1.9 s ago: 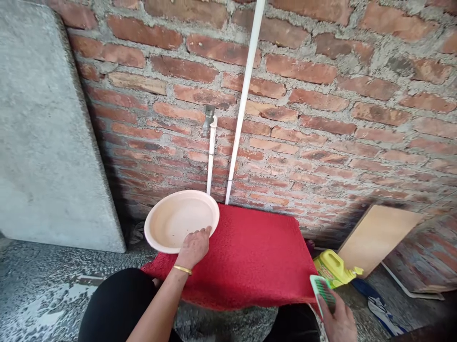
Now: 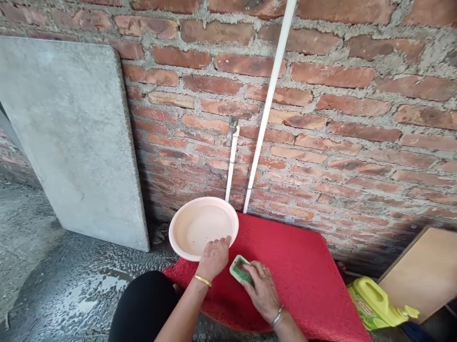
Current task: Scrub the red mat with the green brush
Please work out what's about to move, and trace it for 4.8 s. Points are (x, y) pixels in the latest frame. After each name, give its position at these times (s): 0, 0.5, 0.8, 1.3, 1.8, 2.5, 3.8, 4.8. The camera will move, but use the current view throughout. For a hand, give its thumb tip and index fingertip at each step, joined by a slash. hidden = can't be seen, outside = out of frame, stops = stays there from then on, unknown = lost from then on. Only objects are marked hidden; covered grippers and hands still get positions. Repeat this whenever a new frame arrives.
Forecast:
green scrub brush: (243, 272) (240, 248) (247, 241) (262, 237) (348, 286) (248, 257) (339, 298) (317, 270)
right hand: (246, 279)/(241, 267) (241, 251)/(240, 242) (248, 244)/(248, 236) (261, 240)/(263, 233) (347, 282)/(355, 282) (251, 265)/(248, 254) (341, 301)/(343, 293) (317, 271)/(321, 266)

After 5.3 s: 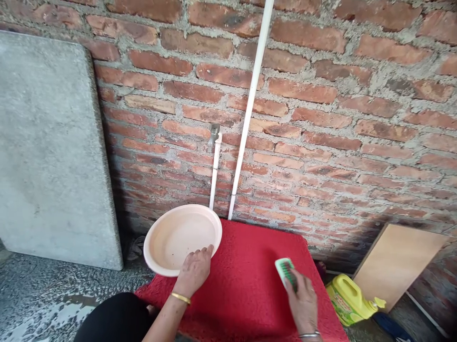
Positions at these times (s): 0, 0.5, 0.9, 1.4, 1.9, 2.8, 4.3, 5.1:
green scrub brush: (287, 275) (231, 255) (300, 264) (311, 277) (227, 250) (312, 263) (319, 254) (223, 245)
right hand: (288, 279)/(290, 271) (233, 261)/(230, 252) (299, 266)/(302, 260) (310, 277)/(312, 271) (229, 255)/(225, 247) (312, 262)/(316, 259) (319, 252)/(326, 255) (221, 247)/(222, 234)

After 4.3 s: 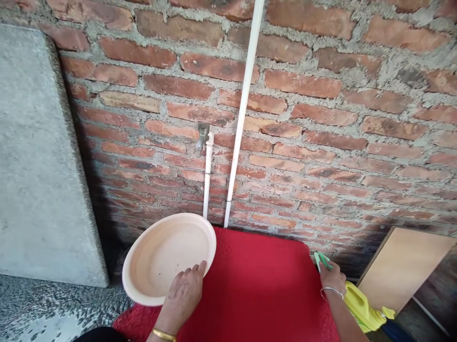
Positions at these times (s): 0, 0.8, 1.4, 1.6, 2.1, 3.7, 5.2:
green scrub brush: (323, 263) (219, 257) (263, 247) (287, 251) (322, 273) hidden (315, 322)
right hand: (323, 261)/(331, 263) (217, 260)/(218, 245) (263, 250)/(264, 241) (285, 253)/(289, 245) (321, 267)/(324, 267) unknown

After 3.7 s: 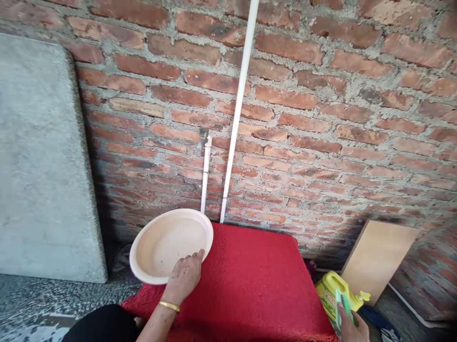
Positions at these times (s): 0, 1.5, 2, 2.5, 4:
green scrub brush: hidden (298, 299) (333, 323) (302, 290) (275, 280)

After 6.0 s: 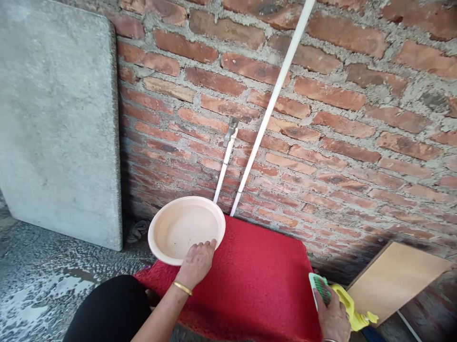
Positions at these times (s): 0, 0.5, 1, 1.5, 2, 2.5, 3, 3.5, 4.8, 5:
green scrub brush: (321, 291) (218, 267) (252, 229) (298, 256) (301, 268) (248, 275) (247, 271) (278, 285) (229, 275) (248, 274)
right hand: (315, 287)/(321, 282) (223, 273)/(220, 262) (251, 231)/(254, 226) (297, 256)/(304, 253) (302, 268)/(308, 264) (250, 282)/(252, 271) (248, 277)/(249, 266) (275, 284)/(280, 270) (229, 277)/(226, 268) (249, 272)/(246, 271)

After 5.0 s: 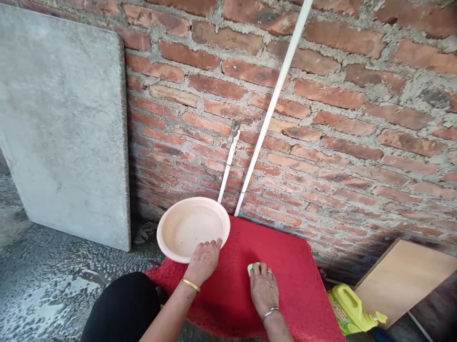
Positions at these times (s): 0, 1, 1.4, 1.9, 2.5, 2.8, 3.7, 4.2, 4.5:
green scrub brush: (253, 273) (292, 285) (244, 279) (254, 281) (284, 287) (245, 283) (237, 285) (269, 286) (240, 283)
right hand: (254, 271)/(252, 270) (289, 277)/(287, 279) (247, 280)/(243, 275) (256, 281)/(253, 277) (281, 281)/(280, 281) (248, 282)/(244, 278) (240, 285)/(236, 280) (269, 283)/(267, 281) (243, 284)/(239, 279)

